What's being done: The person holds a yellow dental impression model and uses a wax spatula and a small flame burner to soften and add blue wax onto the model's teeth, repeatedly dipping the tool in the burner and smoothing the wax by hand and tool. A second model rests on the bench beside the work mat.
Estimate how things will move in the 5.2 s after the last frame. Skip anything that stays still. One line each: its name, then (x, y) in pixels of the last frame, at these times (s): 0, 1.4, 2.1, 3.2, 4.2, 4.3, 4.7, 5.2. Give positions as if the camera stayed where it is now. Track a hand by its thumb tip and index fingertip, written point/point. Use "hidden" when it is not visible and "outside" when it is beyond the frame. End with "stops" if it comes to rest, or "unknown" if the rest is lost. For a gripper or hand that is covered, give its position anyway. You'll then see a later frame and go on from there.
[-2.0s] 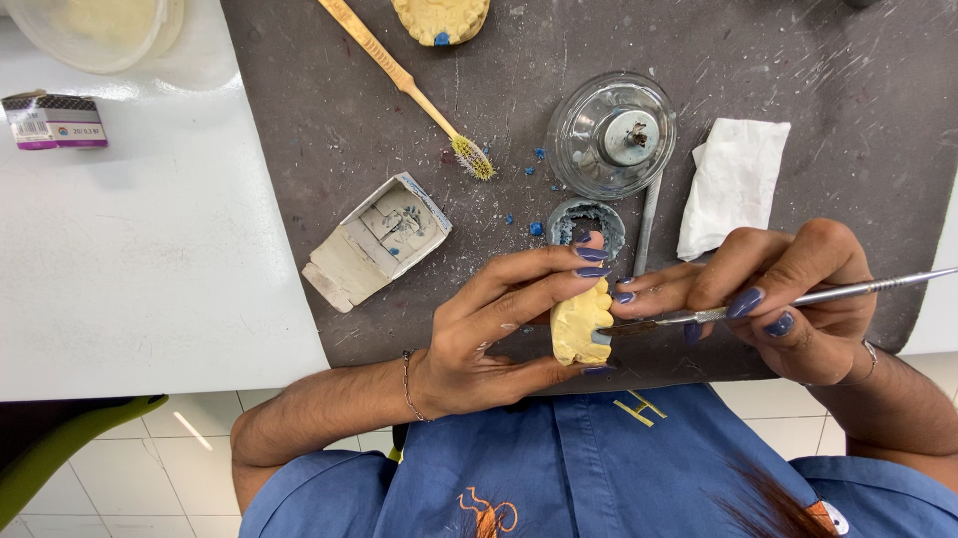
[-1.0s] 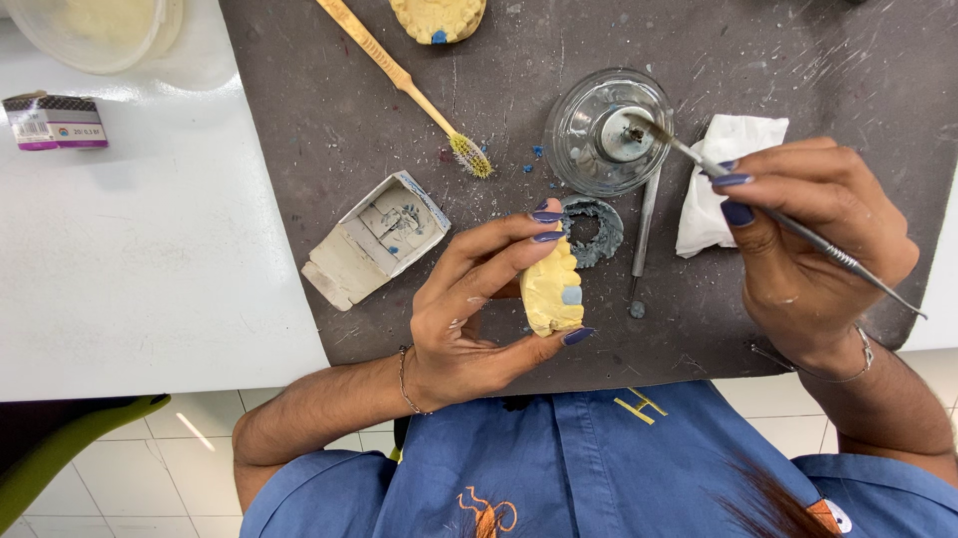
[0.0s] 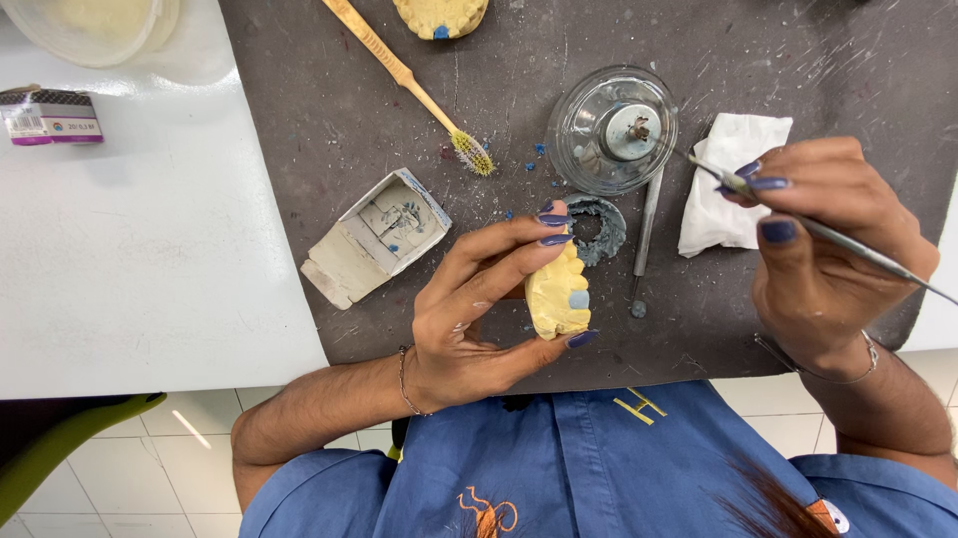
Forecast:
yellow dental model with pale blue wax tooth: (557, 293) (581, 314) (584, 321) (585, 328) (585, 323) stops
metal wax spatula: (823, 230) (800, 331) (805, 328) (812, 323) (804, 331) (804, 332) (806, 335) (803, 327)
left hand: (571, 333)/(558, 246) (581, 349)/(583, 274) (585, 356)/(586, 279) (588, 367)/(588, 288) (584, 353)/(591, 291) stops
right hand: (757, 213)/(757, 184) (782, 345)/(768, 315) (795, 346)/(777, 317) (800, 337)/(786, 312) (789, 350)/(774, 323) (792, 349)/(773, 323) (797, 353)/(778, 326) (783, 346)/(766, 318)

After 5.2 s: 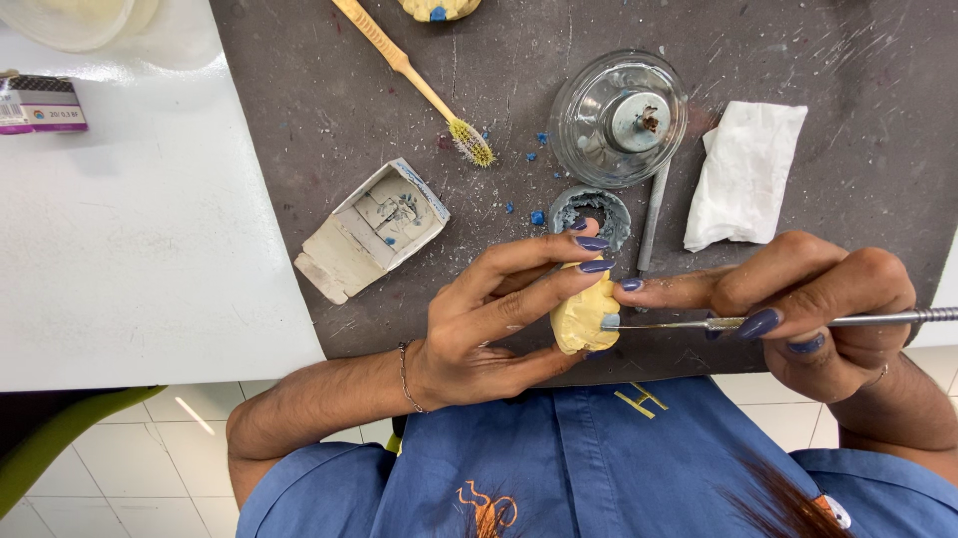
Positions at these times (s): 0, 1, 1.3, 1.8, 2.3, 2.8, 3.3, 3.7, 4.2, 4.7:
yellow dental model with pale blue wax tooth: (585, 311) (566, 275) (564, 271) (549, 314) (534, 311) (532, 310) (550, 303) (555, 315) (541, 312) (598, 394)
metal wax spatula: (808, 321) (848, 142) (815, 154) (804, 163) (808, 138) (748, 130) (763, 118) (736, 159) (698, 168) (811, 134)
small round pot of blue-grey wax: (588, 223) (588, 223) (588, 223) (588, 223) (588, 223) (588, 223) (620, 238) (605, 253) (581, 236) (574, 236)
left hand: (586, 343)/(590, 279) (575, 320)/(559, 248) (569, 313)/(556, 236) (557, 377)/(558, 270) (538, 381)/(542, 259) (530, 381)/(540, 258) (553, 369)/(554, 257) (551, 376)/(563, 266) (528, 371)/(559, 261) (575, 436)/(628, 354)
right hand: (788, 340)/(771, 312) (811, 154)/(839, 130) (783, 166)/(801, 142) (763, 167)/(784, 145) (775, 146)/(807, 134) (724, 152)/(755, 70) (731, 136)/(759, 86) (708, 190)/(708, 146) (665, 204)/(661, 184) (813, 149)/(812, 125)

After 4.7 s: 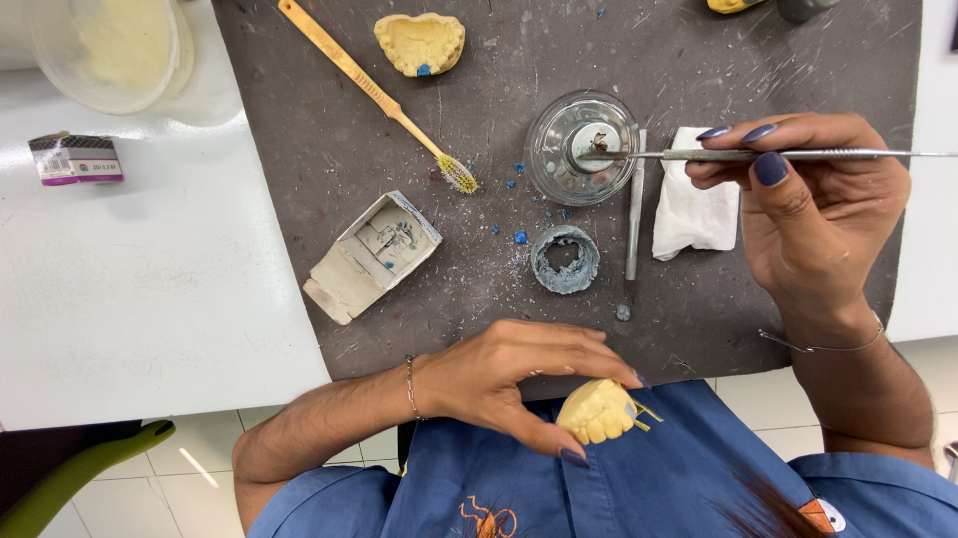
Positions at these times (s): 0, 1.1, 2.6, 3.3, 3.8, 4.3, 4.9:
yellow dental model with pale blue wax tooth: (597, 411) (511, 282) (519, 271) (548, 286) (546, 264) (557, 278) (585, 320)
metal wax spatula: (771, 154) (798, 122) (689, 147) (802, 69) (820, 98) (835, 170) (815, 325)
small round pot of blue-grey wax: (564, 259) (548, 253) (549, 245) (559, 248) stops
left hand: (578, 454)/(624, 369) (519, 307)/(527, 257) (525, 297)/(531, 255) (549, 343)/(560, 244) (556, 321)/(558, 218) (566, 330)/(565, 235) (586, 372)/(595, 285)
right hand: (774, 168)/(771, 146) (771, 142)/(773, 111) (698, 147)/(683, 133) (750, 84)/(769, 66) (753, 113)/(763, 101) (748, 186)/(768, 168) (749, 340)/(760, 307)

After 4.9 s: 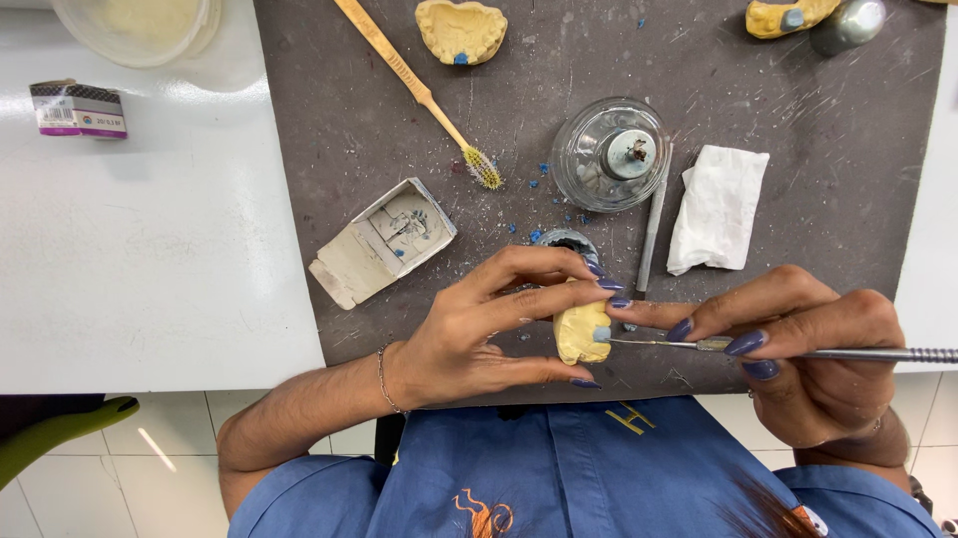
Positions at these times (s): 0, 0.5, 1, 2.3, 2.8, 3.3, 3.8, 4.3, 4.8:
metal wax spatula: (808, 353) (810, 363) (809, 358) (816, 366) (812, 366) (816, 375) stops
left hand: (578, 381)/(596, 295) (582, 387)/(601, 296) (584, 389)/(604, 298) (586, 397)/(608, 311) (585, 401)/(610, 316) stops
right hand: (743, 362)/(756, 331) (740, 369)/(742, 351) (749, 360)/(766, 329) (774, 367)/(763, 353) (769, 370)/(763, 351) (769, 381)/(761, 364) (767, 381)/(766, 366) (767, 379)/(766, 367) (774, 384)/(773, 369)

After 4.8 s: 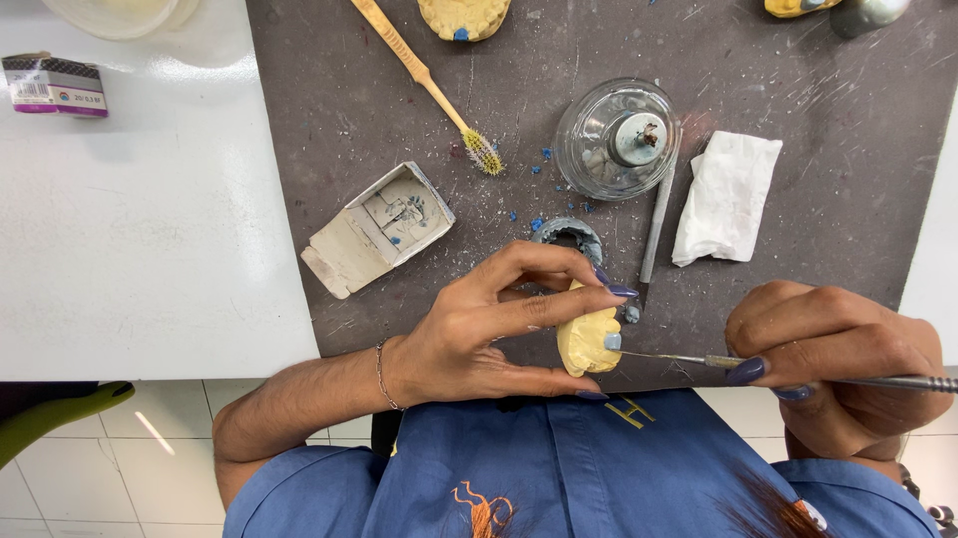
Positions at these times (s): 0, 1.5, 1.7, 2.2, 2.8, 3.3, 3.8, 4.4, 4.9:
yellow dental model with pale blue wax tooth: (588, 333) (588, 340) (589, 340) (592, 346) (584, 341) (574, 360) (570, 358) (553, 325) (544, 318)
metal wax spatula: (820, 374) (824, 370) (824, 370) (818, 375) (923, 332) (816, 348) (734, 372) (700, 339) (689, 333)
left hand: (585, 396)/(613, 307) (584, 398)/(608, 315) (582, 402)/(610, 316) (583, 406)/(615, 321) (590, 396)/(608, 317) (590, 411)/(589, 329) (582, 404)/(575, 322) (559, 368)/(560, 306) (548, 361)/(540, 281)
right hand: (775, 376)/(774, 361) (791, 361)/(797, 356) (787, 369)/(794, 360) (780, 382)/(779, 363) outside/(898, 364) (757, 369)/(788, 346) (656, 437)/(681, 355) (607, 348)/(658, 337) (598, 339)/(646, 330)

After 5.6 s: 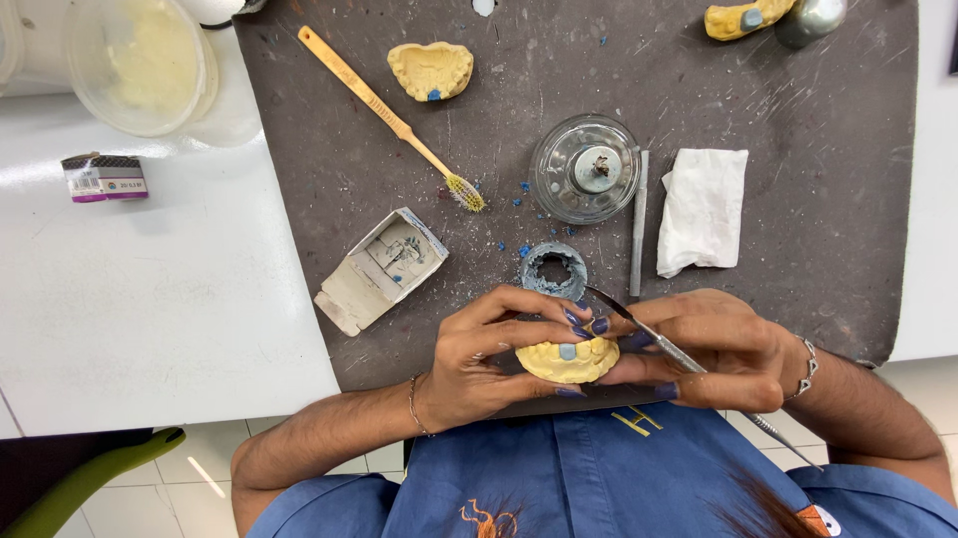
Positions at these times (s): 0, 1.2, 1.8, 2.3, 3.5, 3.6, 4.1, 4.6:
yellow dental model with pale blue wax tooth: (567, 356) (571, 354) (577, 346) (568, 326) (563, 367) (560, 371) (572, 349) (570, 323)
metal wax spatula: (709, 378) (717, 381) (720, 362) (711, 371) (739, 394) (763, 394) (768, 374) (789, 358)
left hand: (568, 390)/(575, 340) (553, 401)/(562, 348) (550, 383)/(566, 335) (559, 367)/(572, 299) (543, 310)/(617, 315) (546, 311)/(615, 333) (544, 307)/(599, 300) (550, 372)/(594, 262)
right hand: (624, 375)/(677, 377) (630, 380)/(680, 371) (645, 372)/(687, 356) (643, 372)/(672, 366) (691, 379)/(739, 387) (705, 412)/(681, 369) (694, 372)/(694, 340) (714, 347)/(708, 324)

